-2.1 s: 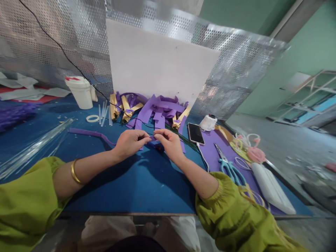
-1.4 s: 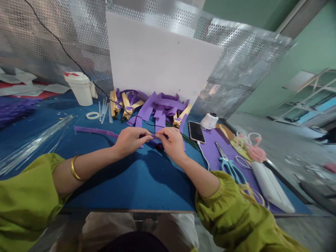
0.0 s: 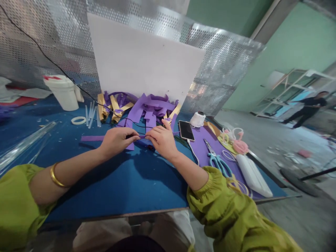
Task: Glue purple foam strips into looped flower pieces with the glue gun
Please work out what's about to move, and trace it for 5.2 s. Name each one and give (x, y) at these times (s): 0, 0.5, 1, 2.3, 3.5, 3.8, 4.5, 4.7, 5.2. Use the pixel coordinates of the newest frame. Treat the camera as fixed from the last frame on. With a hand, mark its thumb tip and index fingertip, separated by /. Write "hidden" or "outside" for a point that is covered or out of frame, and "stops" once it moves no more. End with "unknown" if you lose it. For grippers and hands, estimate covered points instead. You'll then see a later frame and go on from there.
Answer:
narrow folded purple strip: (141, 137) (141, 135) (142, 133) (152, 127) (146, 131) (144, 133) (141, 134) (142, 134) (137, 134)
left hand: (139, 137)/(138, 138) (139, 136)/(138, 136) (138, 134)/(138, 135) (132, 128)/(131, 131) (134, 129)/(133, 133) (140, 136)/(140, 135) (137, 134)/(133, 139) (138, 135)/(136, 137) (133, 131)/(129, 137)
right hand: (146, 135)/(145, 137) (148, 133)/(148, 136) (149, 132)/(149, 135) (160, 124)/(159, 128) (155, 128)/(154, 131) (150, 132)/(151, 134) (150, 134)/(150, 136) (149, 134)/(150, 137) (153, 135)/(152, 137)

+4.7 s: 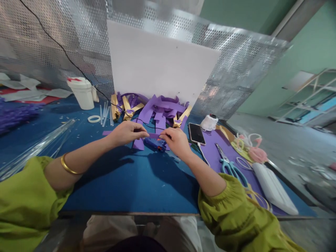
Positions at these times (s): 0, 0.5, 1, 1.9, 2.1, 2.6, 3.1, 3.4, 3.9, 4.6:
narrow folded purple strip: (154, 136) (149, 135) (146, 134) (135, 87) (135, 83) (135, 94) (125, 106) stops
wide purple foam strip: (145, 114) (145, 114) (145, 114) (145, 114) (145, 114) (145, 114) (141, 111) (158, 83) (152, 167) (110, 160)
blue glue gun: (155, 146) (155, 146) (155, 146) (155, 146) (155, 146) (155, 146) (155, 146) (155, 146) (155, 146) (152, 136)
left hand: (149, 136)/(146, 138) (144, 131)/(140, 137) (143, 134)/(139, 137) (134, 95)/(135, 98) (132, 89)/(132, 87) (135, 103)/(135, 104) (144, 103)/(142, 104) (153, 78)/(155, 77) (141, 154)/(139, 156) (137, 160)/(138, 160)
right hand: (159, 136)/(160, 139) (162, 137)/(162, 139) (164, 134)/(165, 136) (177, 120)/(175, 124) (174, 122)/(171, 126) (174, 124)/(170, 126) (177, 122)/(174, 124) (177, 122)/(175, 121) (157, 156)/(158, 154) (158, 132)/(158, 133)

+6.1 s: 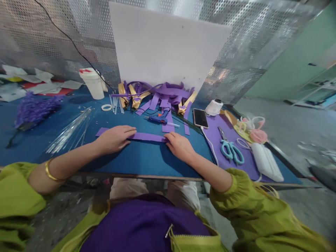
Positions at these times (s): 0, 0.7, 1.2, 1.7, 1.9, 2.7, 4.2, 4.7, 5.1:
wide purple foam strip: (136, 137) (131, 135) (131, 134) (131, 134) (130, 134) (135, 130) (123, 106) (114, 123) (112, 125)
left hand: (130, 139)/(138, 135) (157, 140)/(156, 141) (156, 137)/(151, 139) (156, 136)/(150, 139) (157, 136)/(152, 136) (166, 150)/(173, 141) (151, 116)/(156, 103) (152, 114)/(151, 118) (154, 116)/(153, 119)
right hand: (167, 142)/(163, 138) (173, 141)/(169, 141) (174, 140)/(176, 143) (175, 141)/(179, 144) (175, 141)/(179, 145) (179, 141)/(183, 145) (161, 113)/(160, 108) (159, 117)/(158, 111) (157, 117)/(156, 118)

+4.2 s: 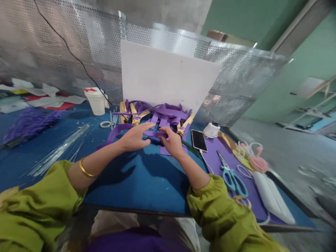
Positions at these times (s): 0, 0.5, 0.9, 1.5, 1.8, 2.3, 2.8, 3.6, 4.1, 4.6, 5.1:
wide purple foam strip: (122, 127) (110, 145) (108, 148) (108, 155) (109, 156) (109, 156) (109, 155) (131, 157) (117, 156) (114, 157) (111, 157)
left hand: (149, 138)/(155, 125) (150, 136)/(148, 139) (152, 138)/(151, 140) (154, 145)/(153, 142) (152, 143)/(153, 145) (152, 141)/(153, 144) (150, 139)/(152, 140) (154, 140)/(155, 142) (157, 146)/(151, 138) (151, 139)/(148, 143) (149, 138)/(149, 142)
right hand: (159, 135)/(159, 129) (157, 139)/(156, 133) (154, 139)/(154, 140) (154, 137)/(157, 139) (154, 138)/(158, 140) (153, 138)/(156, 135) (152, 140)/(152, 140) (156, 136)/(155, 137) (160, 134)/(160, 135) (159, 134)/(159, 136) (157, 136)/(157, 136)

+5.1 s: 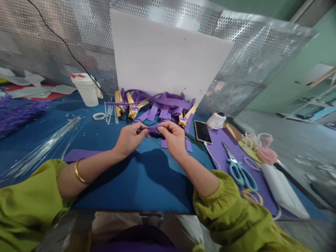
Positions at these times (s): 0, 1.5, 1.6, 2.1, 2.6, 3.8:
wide purple foam strip: (105, 153) (153, 130) (154, 129) (153, 128) (150, 131) (150, 133)
left hand: (148, 130)/(149, 135) (151, 129)/(152, 134) (154, 132)/(152, 134) (149, 130)/(148, 134) (152, 130)/(151, 135) (155, 137)/(153, 133)
right hand: (158, 128)/(158, 128) (162, 126)/(161, 126) (162, 126)/(161, 126) (160, 126)/(160, 127) (151, 132)/(151, 130) (162, 126)/(160, 127)

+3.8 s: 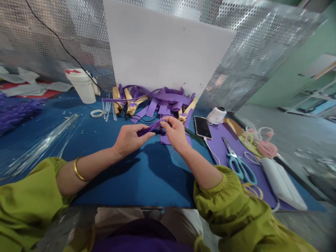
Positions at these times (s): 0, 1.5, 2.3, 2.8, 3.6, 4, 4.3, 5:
wide purple foam strip: (149, 129) (147, 130) (152, 128) (153, 126) (145, 130) (142, 135) (141, 138) (150, 128)
left hand: (154, 134)/(152, 129) (151, 125)/(150, 137) (153, 129)/(151, 136) (150, 129)/(150, 136) (148, 125)/(148, 133) (150, 125)/(150, 134) (150, 124)/(150, 134) (152, 131)/(150, 131)
right hand: (161, 122)/(159, 123) (153, 127)/(148, 122) (162, 121)/(160, 123) (162, 121)/(160, 123) (148, 130)/(147, 129) (151, 127)/(150, 122) (153, 128)/(149, 126) (160, 121)/(158, 123)

